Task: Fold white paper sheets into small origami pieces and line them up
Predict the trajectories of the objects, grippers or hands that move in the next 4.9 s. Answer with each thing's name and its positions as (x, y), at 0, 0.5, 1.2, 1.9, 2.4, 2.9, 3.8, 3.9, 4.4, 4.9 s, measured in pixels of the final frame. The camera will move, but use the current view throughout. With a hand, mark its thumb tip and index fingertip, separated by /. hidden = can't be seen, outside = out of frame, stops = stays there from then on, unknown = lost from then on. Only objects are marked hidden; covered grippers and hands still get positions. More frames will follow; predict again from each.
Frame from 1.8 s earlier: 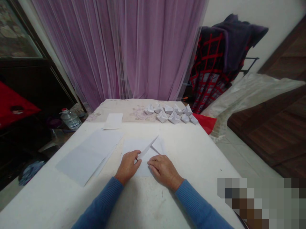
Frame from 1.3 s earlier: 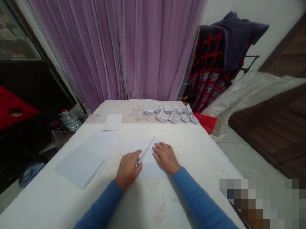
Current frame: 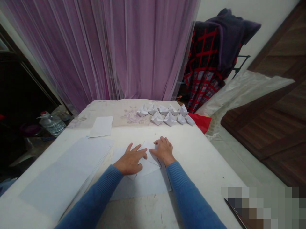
right hand: (151, 150)/(154, 144) (151, 150)/(152, 146) (152, 147)/(151, 146) (152, 151)/(149, 148) (153, 152)/(150, 149) (153, 152)/(150, 149) (153, 152)/(150, 149) (153, 152)/(150, 148) (153, 152)/(150, 148) (151, 152)/(148, 145)

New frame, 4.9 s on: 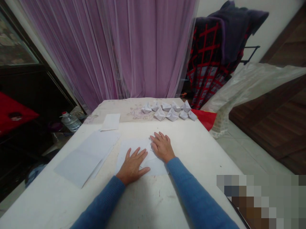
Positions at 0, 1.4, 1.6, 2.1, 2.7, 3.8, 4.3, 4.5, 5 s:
folded white origami paper: (150, 153) (149, 151) (149, 150) (152, 139) (150, 137) (146, 149) (144, 154) (144, 154) (143, 151)
left hand: (149, 169)/(148, 154) (146, 157)/(142, 151) (145, 155)/(145, 152) (145, 147)/(150, 139) (150, 145)/(147, 133) (137, 146)/(142, 148) (137, 147)/(143, 149) (138, 150)/(144, 147) (129, 168)/(138, 161)
right hand: (153, 144)/(150, 137) (154, 146)/(153, 143) (155, 145)/(154, 140) (153, 136)/(151, 136) (151, 137)/(153, 143) (157, 153)/(148, 151) (153, 153)/(145, 150) (150, 153)/(145, 152) (145, 160)/(140, 156)

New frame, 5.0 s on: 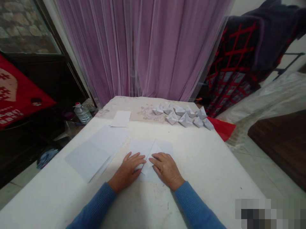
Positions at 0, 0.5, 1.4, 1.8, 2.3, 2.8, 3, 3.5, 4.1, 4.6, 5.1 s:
folded white origami paper: (152, 155) (152, 153) (153, 155) (153, 155) (153, 155) (148, 157) (148, 156) (152, 154) (156, 168) (153, 156) (153, 153)
left hand: (136, 170)/(146, 164) (142, 168)/(143, 169) (138, 165)/(138, 167) (136, 164)/(137, 164) (136, 164)/(137, 164) (136, 164)/(141, 163) (139, 166)/(141, 164) (140, 155)/(140, 160) (157, 174)/(147, 151) (152, 162)/(148, 142) (152, 161)/(154, 157)
right hand: (154, 164)/(149, 159) (154, 165)/(149, 159) (148, 175)/(143, 167) (144, 177)/(139, 167) (145, 177)/(141, 167) (155, 157)/(150, 156) (157, 147)/(151, 145) (164, 149)/(163, 149) (174, 181)/(165, 169) (177, 174)/(165, 161) (172, 165)/(165, 156)

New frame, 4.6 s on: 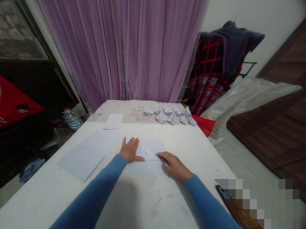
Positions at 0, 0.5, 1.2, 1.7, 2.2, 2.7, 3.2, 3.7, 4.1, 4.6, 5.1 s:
left hand: (144, 159)/(140, 141) (145, 157)/(146, 154) (143, 156)/(145, 156) (144, 158)/(148, 155) (145, 163)/(151, 157) (146, 162)/(151, 155) (146, 160)/(149, 156) (131, 137)/(134, 134) (134, 140)/(136, 139) (132, 144)/(134, 141) (132, 144)/(136, 140)
right hand: (167, 166)/(156, 156) (162, 160)/(156, 152) (159, 159)/(154, 153) (156, 154)/(154, 157) (156, 154)/(155, 156) (156, 154)/(155, 155) (157, 154)/(155, 155) (154, 157)/(154, 155) (155, 156)/(154, 155) stops

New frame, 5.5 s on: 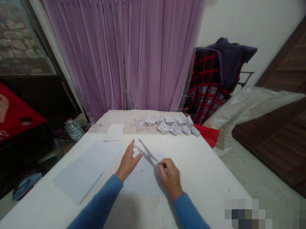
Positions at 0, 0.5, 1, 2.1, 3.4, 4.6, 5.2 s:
folded white origami paper: (150, 155) (146, 157) (150, 161) (152, 166) (152, 164) (144, 161) (145, 169)
left hand: (141, 152)/(134, 140) (143, 152)/(135, 140) (149, 158)/(147, 149) (153, 167)/(153, 158) (146, 163)/(148, 156) (134, 165)/(134, 151) (138, 172)/(142, 167)
right hand: (163, 165)/(161, 167) (159, 170)/(157, 173) (151, 174)/(149, 168) (155, 162)/(152, 163) (159, 161)/(157, 164) (156, 167)/(152, 169) (156, 170)/(154, 173)

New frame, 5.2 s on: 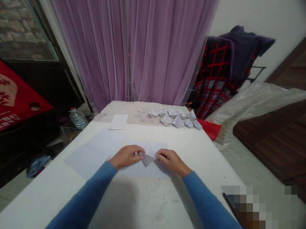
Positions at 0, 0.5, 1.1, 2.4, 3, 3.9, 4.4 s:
left hand: (142, 157)/(145, 153) (141, 154)/(137, 156) (141, 150)/(140, 144) (142, 154)/(142, 156) (140, 155)/(139, 149) stops
right hand: (158, 156)/(156, 159) (156, 154)/(159, 160) (161, 153)/(161, 157) (157, 160)/(155, 163) (153, 169)/(150, 158) (152, 174)/(150, 162) (157, 166)/(155, 157)

